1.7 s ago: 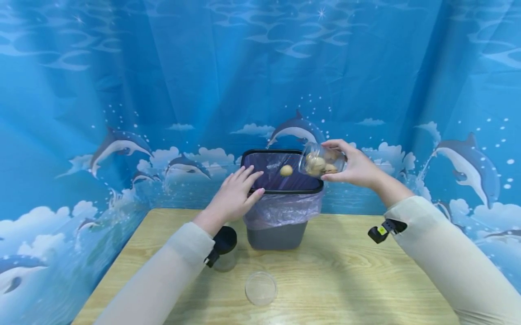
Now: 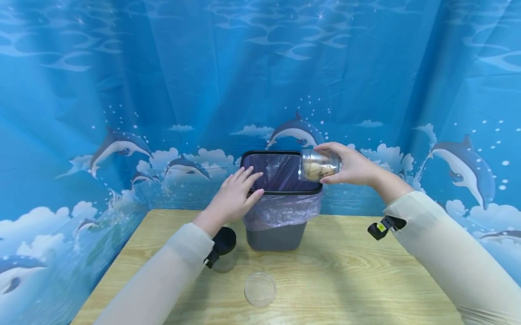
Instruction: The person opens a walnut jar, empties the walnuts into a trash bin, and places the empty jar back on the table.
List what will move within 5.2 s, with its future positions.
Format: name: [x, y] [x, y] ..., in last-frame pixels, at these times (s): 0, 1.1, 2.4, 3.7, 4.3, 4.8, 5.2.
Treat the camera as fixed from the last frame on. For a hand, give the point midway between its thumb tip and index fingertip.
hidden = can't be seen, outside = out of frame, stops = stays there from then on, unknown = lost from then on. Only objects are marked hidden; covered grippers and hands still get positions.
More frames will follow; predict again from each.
clear plastic jar: [320, 165] [317, 167] [309, 167] [306, 166] [307, 172] [306, 171] [305, 157]
right hand: [318, 165] [315, 166] [308, 168] [304, 166] [307, 172] [307, 171] [305, 160]

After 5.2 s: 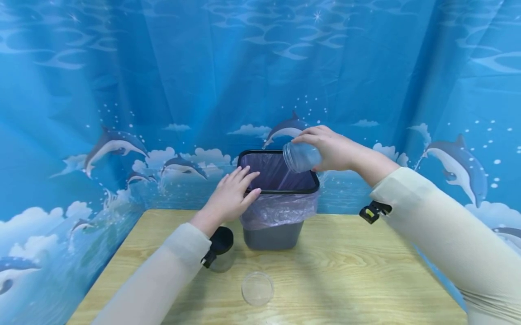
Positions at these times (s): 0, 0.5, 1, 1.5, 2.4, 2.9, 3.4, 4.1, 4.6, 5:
clear plastic jar: [302, 156] [308, 169] [307, 169] [305, 158] [310, 166] [310, 166] [313, 167] [316, 169] [325, 172] [331, 179]
right hand: [302, 159] [308, 169] [307, 169] [305, 158] [310, 166] [310, 166] [312, 168] [315, 170] [322, 175] [327, 181]

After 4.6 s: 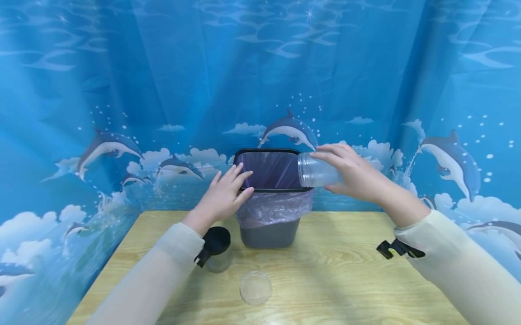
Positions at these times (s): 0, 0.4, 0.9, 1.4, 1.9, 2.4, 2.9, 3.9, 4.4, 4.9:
clear plastic jar: [320, 171] [325, 177] [325, 195] [322, 209] [319, 221] [317, 227] [316, 232] [313, 237] stops
right hand: [317, 173] [322, 179] [325, 199] [323, 213] [320, 224] [319, 230] [318, 235] [316, 240] stops

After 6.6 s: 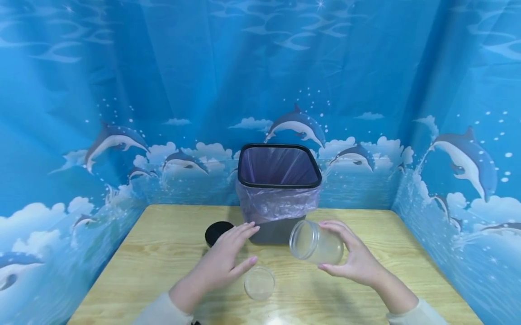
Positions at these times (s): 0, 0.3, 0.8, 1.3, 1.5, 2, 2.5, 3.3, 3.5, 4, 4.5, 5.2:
clear plastic jar: [317, 244] [314, 245] [313, 247] [312, 249] [310, 249] [309, 252] [309, 252] [309, 254] [309, 255] [309, 255] [305, 258] [303, 260]
clear round jar lid: [260, 283] [260, 283] [260, 283] [260, 283] [260, 283] [260, 283] [260, 283] [259, 279] [259, 273] [260, 263] stops
left hand: [257, 243] [259, 251] [263, 269] [261, 279] [260, 281] [261, 284] [261, 284] [259, 279] [259, 273] [258, 263] [261, 261] [265, 259]
right hand: [320, 247] [317, 248] [316, 250] [314, 252] stops

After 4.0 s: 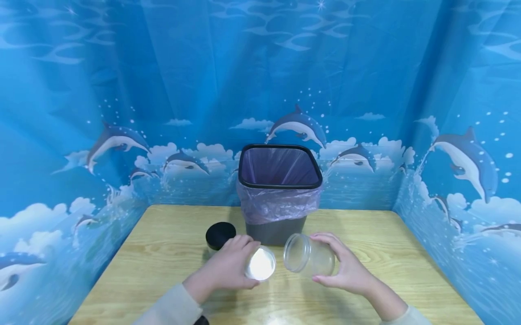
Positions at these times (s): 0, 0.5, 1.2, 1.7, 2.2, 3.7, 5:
clear plastic jar: [309, 255] [305, 259] [304, 260] [303, 261] [300, 263] stops
clear round jar lid: [260, 264] [263, 262] [264, 262] [265, 261] [270, 259] [280, 263] [282, 261]
left hand: [259, 264] [262, 261] [266, 259] [269, 258] [271, 258] [287, 258] [283, 258]
right hand: [312, 259] [307, 261] [304, 262] [304, 264] [302, 265] stops

